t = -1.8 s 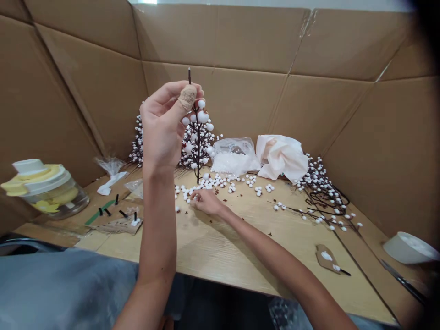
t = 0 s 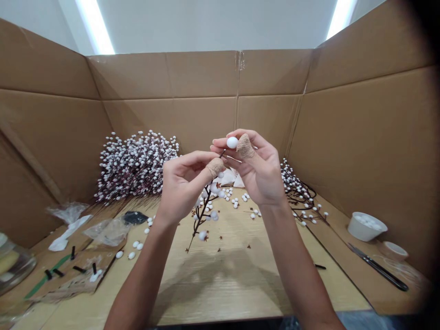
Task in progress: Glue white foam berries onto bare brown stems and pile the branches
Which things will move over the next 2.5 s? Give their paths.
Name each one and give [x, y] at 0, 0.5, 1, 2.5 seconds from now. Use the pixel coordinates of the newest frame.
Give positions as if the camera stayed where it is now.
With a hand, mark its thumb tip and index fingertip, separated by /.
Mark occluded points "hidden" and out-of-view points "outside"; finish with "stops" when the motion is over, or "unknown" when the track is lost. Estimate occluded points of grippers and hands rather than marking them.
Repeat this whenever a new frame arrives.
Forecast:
brown stem with white berries: [204, 204] [198, 203] [191, 207] [173, 187]
white foam berry: [232, 142] [223, 148] [218, 152] [148, 126]
left hand: [222, 165]/[224, 163] [220, 164]/[222, 163] [217, 164]/[222, 166] [156, 136]/[161, 138]
right hand: [239, 139]/[230, 138] [230, 145]/[223, 144] [223, 148]/[217, 147] [197, 230]/[193, 217]

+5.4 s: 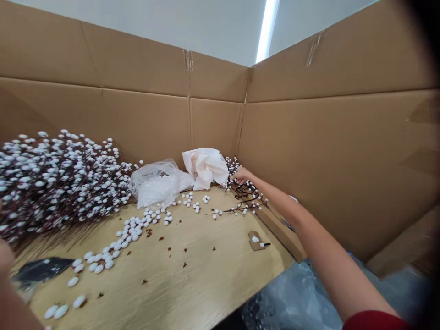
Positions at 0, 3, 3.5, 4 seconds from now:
right hand: [229, 168]/[231, 169] [242, 171]/[242, 172] [247, 173]/[247, 176] [234, 173]/[234, 174]

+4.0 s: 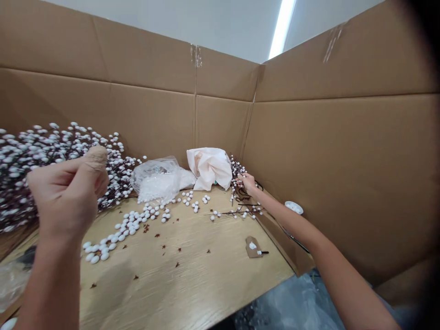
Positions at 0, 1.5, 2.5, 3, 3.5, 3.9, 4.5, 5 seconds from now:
brown stem with sparse white berries: [237, 171] [240, 169] [240, 165] [214, 188] [204, 201] [187, 198] stops
right hand: [236, 174]/[237, 175] [247, 174]/[244, 173] [245, 163]/[244, 165] [233, 175]/[234, 173] [215, 188]/[205, 178] [176, 251]/[170, 252] [181, 259]/[176, 264] [179, 260]/[173, 263]

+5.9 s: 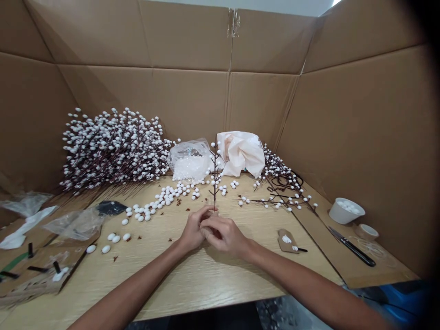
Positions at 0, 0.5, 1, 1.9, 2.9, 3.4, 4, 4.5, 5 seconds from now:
short black glue applicator stick: [302, 250] [302, 250] [302, 250] [302, 250] [309, 242] [276, 200] [221, 185] [220, 187] [236, 173]
left hand: [212, 226]/[217, 211] [212, 226]/[217, 211] [211, 223]/[217, 210] [220, 216]/[220, 211] stops
right hand: [206, 231]/[199, 232] [204, 231]/[198, 229] [205, 227]/[202, 230] [282, 215]/[278, 219] [308, 241]/[312, 244] [279, 206]/[278, 203] [224, 187]/[220, 188] [226, 188]/[223, 189] [241, 176]/[238, 174]

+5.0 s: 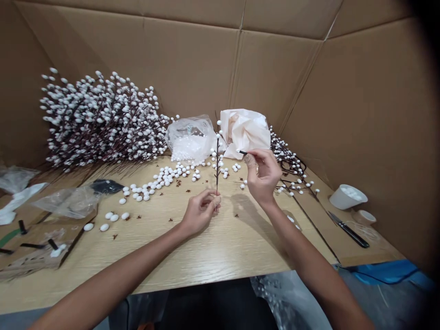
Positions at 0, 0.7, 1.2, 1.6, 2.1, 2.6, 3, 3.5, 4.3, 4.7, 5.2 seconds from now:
brown stem with sparse white berries: [217, 157] [224, 154] [224, 154] [224, 154] [225, 154] [226, 153] [233, 157] [235, 157] [237, 158] [237, 157] [245, 162]
short black glue applicator stick: [244, 153] [244, 150] [241, 152] [248, 148] [242, 153] [252, 147] [265, 139] [262, 140] [273, 136] [268, 139] [312, 122]
left hand: [221, 198]/[220, 196] [223, 200]/[222, 199] [223, 201]/[223, 200] [222, 201]/[222, 200] [223, 201]/[223, 200] [223, 202]/[223, 201] [224, 206]/[226, 204] [225, 207]/[226, 206] [225, 207]/[227, 206] [226, 206]/[227, 206] [228, 210]/[230, 209]
right hand: [249, 157]/[246, 154] [248, 153]/[245, 151] [246, 156]/[242, 154] [253, 152]/[249, 150] [247, 157]/[244, 154] [257, 151]/[255, 147] [269, 145]/[268, 140] [265, 145]/[264, 141] [277, 139]/[278, 138] [272, 142]/[272, 141] [316, 130]/[313, 125]

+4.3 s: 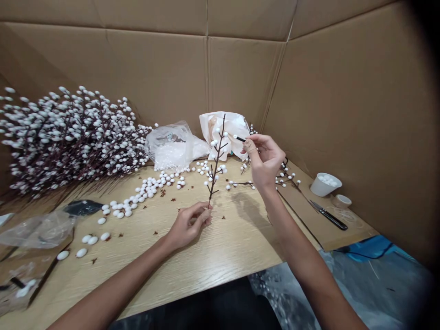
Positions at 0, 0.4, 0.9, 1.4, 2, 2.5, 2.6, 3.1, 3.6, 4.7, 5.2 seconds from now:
brown stem with sparse white berries: [217, 162] [217, 161] [225, 165] [232, 168] [232, 168] [232, 167] [232, 167] [231, 167] [232, 168] [223, 165] [227, 163]
short black glue applicator stick: [241, 139] [237, 142] [271, 123] [274, 125] [275, 125] [273, 126] [274, 126] [272, 126] [279, 125] [283, 127] [292, 215]
right hand: [246, 141]/[247, 140] [242, 144]/[243, 143] [277, 130]/[275, 125] [286, 127]/[280, 126] [285, 127]/[281, 126] [283, 127]/[280, 127] [285, 127]/[282, 127] [282, 128]/[280, 128] [290, 125]/[288, 125] [290, 133]/[287, 130] [300, 215]/[294, 214]

